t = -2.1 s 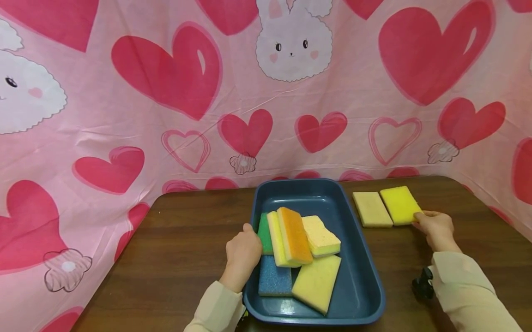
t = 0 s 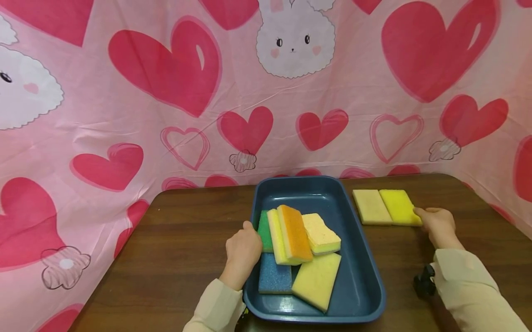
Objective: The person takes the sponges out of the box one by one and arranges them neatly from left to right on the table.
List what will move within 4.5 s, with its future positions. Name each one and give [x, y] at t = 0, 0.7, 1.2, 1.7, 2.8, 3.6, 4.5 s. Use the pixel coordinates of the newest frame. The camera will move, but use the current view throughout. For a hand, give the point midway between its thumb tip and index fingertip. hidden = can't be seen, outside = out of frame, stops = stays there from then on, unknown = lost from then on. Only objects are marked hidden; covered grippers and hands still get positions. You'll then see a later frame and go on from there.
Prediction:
pale yellow wavy-edged sponge: [320, 233] [320, 233] [320, 233] [320, 233] [319, 232] [318, 228] [325, 217]
right hand: [427, 211] [388, 194] [356, 206] [335, 222] [330, 241] [331, 232] [341, 223]

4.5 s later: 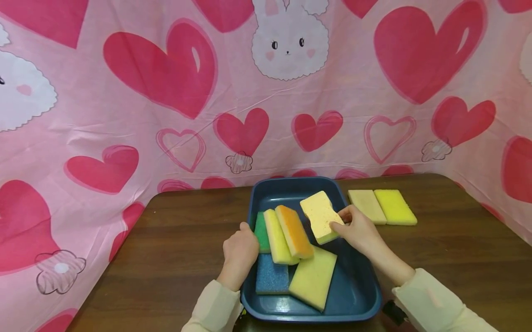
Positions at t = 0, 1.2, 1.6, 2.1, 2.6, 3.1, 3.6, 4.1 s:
pale yellow wavy-edged sponge: [322, 217] [339, 202] [349, 197] [367, 193] [383, 192] [399, 191] [412, 192] [426, 197]
right hand: [337, 223] [356, 208] [367, 203] [387, 199] [402, 198] [421, 198] [435, 200] [451, 207]

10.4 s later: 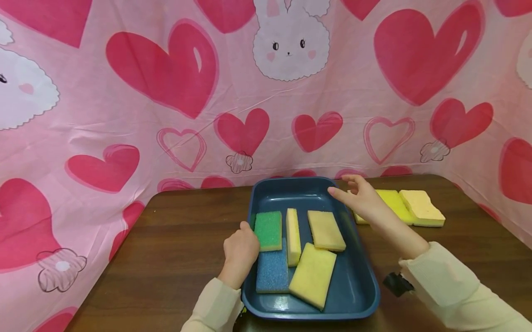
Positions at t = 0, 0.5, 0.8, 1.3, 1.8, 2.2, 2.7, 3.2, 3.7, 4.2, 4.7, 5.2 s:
right hand: [339, 183] [322, 193] [317, 195] [310, 200] [305, 209] [302, 217] [301, 221] [299, 225] [296, 226] [292, 227] stops

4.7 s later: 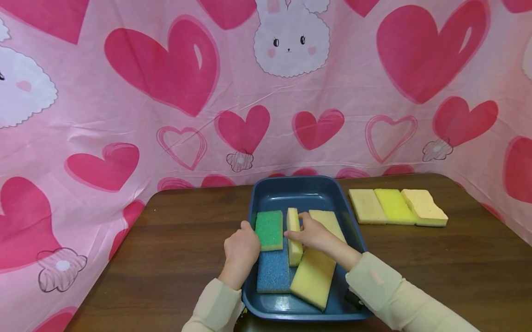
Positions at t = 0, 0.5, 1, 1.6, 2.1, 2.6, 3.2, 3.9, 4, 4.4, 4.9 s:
light yellow rectangular sponge: [294, 238] [294, 237] [295, 237] [299, 231] [304, 222] [308, 217] [311, 213] [320, 205] [322, 205] [334, 206] [344, 210]
right hand: [293, 228] [294, 229] [297, 229] [301, 223] [309, 214] [314, 209] [318, 205] [330, 197] [333, 197] [345, 198] [357, 201]

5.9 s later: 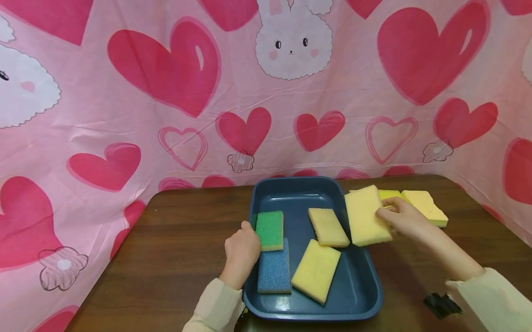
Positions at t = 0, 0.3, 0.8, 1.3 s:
light yellow rectangular sponge: [367, 216] [374, 216] [384, 223] [388, 228]
right hand: [384, 209] [392, 211] [401, 217] [407, 223]

